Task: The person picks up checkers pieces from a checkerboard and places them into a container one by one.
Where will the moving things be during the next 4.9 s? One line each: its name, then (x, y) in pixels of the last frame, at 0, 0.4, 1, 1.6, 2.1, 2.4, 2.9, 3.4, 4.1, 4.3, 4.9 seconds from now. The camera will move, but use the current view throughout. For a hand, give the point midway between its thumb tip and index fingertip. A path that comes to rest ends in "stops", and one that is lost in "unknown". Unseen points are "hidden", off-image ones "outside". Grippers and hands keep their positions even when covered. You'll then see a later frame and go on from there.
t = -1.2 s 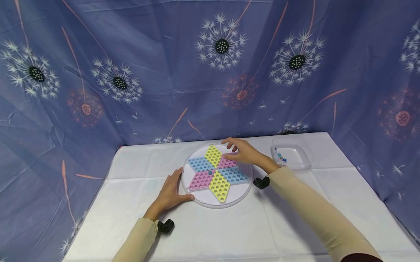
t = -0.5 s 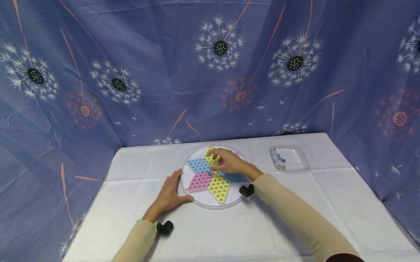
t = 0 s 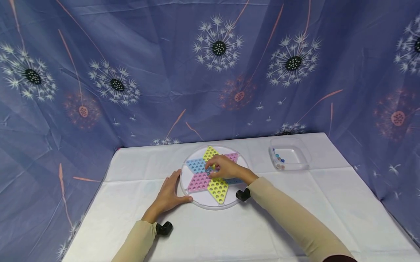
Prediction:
blue marble: (208, 174) (209, 174) (209, 174) (209, 172) (206, 160) (206, 154) (206, 154) (212, 153) (231, 147) (233, 147) (240, 146)
right hand: (210, 174) (212, 176) (212, 176) (212, 174) (210, 161) (209, 157) (209, 156) (216, 154) (235, 149) (237, 148) (243, 148)

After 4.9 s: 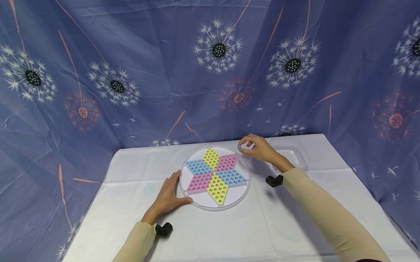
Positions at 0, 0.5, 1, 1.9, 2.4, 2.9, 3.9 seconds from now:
blue marble: (240, 147) (254, 145) (268, 144) (279, 146) (279, 149) (277, 152) hidden
right hand: (243, 149) (258, 146) (272, 144) (282, 147) (282, 150) (280, 152) (280, 152)

